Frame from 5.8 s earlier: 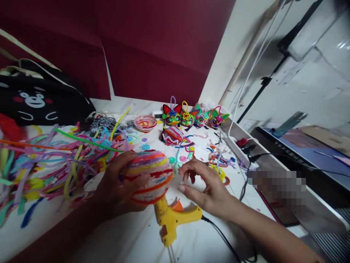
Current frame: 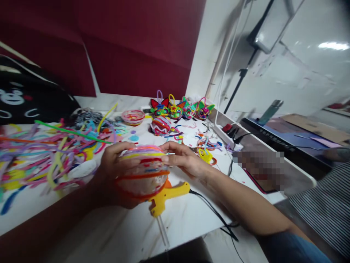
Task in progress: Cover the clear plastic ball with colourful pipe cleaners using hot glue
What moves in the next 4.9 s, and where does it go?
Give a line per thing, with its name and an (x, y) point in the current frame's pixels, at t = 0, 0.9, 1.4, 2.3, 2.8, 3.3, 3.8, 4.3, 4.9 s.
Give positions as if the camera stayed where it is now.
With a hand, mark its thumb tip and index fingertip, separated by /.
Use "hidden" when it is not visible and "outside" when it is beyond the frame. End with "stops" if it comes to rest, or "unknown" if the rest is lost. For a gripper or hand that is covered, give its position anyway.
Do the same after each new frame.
clear plastic ball with pipe cleaner stripes: (142, 172) (142, 174) (142, 175) (143, 169) (141, 167) (145, 170) (148, 162) (151, 162) (147, 164)
left hand: (146, 188)/(139, 161) (145, 194)/(136, 163) (148, 199)/(138, 163) unknown
right hand: (157, 164)/(160, 154) (156, 164)/(159, 155) (156, 161)/(158, 156) (157, 160)/(158, 151) (161, 162)/(155, 150) (150, 199)/(151, 150) (152, 176)/(157, 147) (147, 181)/(158, 147) (136, 183)/(154, 144)

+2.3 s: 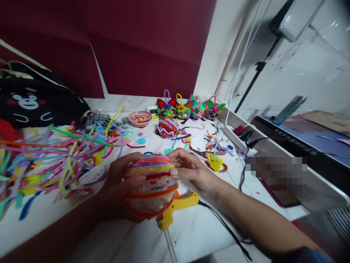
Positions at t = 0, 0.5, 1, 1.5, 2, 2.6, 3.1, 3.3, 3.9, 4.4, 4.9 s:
clear plastic ball with pipe cleaner stripes: (151, 185) (149, 183) (153, 183) (156, 174) (160, 173) (155, 175) (137, 161) (131, 154) (124, 149) (131, 157) (135, 160)
yellow hot glue gun: (172, 210) (172, 210) (172, 210) (172, 210) (172, 210) (172, 210) (172, 210) (172, 210) (161, 205) (171, 198) (173, 192)
right hand: (167, 176)/(167, 162) (171, 181)/(163, 160) (160, 224)/(159, 160) (161, 193)/(165, 155) (156, 197)/(166, 155) (144, 198)/(162, 152) (167, 169)/(167, 166) (178, 199)/(171, 185) (176, 212)/(167, 197) (171, 196)/(172, 192) (171, 193)/(175, 192)

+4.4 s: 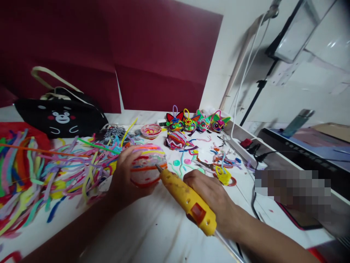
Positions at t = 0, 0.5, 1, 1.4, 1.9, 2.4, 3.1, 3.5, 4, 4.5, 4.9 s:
left hand: (155, 177)/(141, 152) (153, 181)/(149, 170) (155, 183)/(150, 172) (154, 183)/(150, 173) (154, 182)/(150, 172) (156, 183)/(150, 172) (154, 181)/(149, 170) (154, 181)/(149, 171) (160, 186)/(151, 174) (156, 182)/(148, 169) (156, 183)/(149, 170)
right hand: (185, 204)/(185, 200) (184, 202)/(188, 201) (182, 203)/(191, 206) (183, 203)/(193, 208) (183, 205)/(194, 210) (181, 203)/(191, 208) (185, 201)/(191, 207) (184, 202)/(188, 208) (182, 205)/(190, 212) (184, 202)/(189, 209) (184, 201)/(189, 207)

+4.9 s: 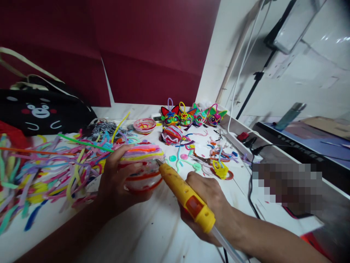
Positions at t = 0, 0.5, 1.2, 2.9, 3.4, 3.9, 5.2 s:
clear plastic ball with pipe cleaner stripes: (142, 169) (143, 168) (142, 169) (138, 161) (154, 170) hidden (129, 153)
yellow hot glue gun: (187, 198) (186, 200) (185, 202) (165, 212) stops
left hand: (150, 181)/(141, 167) (152, 182)/(143, 168) (152, 182)/(142, 170) (152, 173)/(129, 151) (161, 185)/(155, 159) unknown
right hand: (181, 200)/(186, 206) (179, 203)/(187, 208) (180, 208)/(188, 211) (150, 204)/(143, 203) (40, 164)/(44, 167) unknown

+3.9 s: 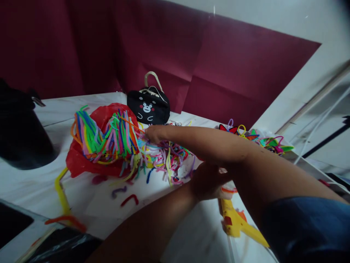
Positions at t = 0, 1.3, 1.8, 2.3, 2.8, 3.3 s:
clear plastic ball with pipe cleaner stripes: hidden (217, 154) (210, 149) (213, 152) stops
light purple pipe cleaner: hidden (250, 165) (258, 174) (263, 180) (264, 186) (263, 186)

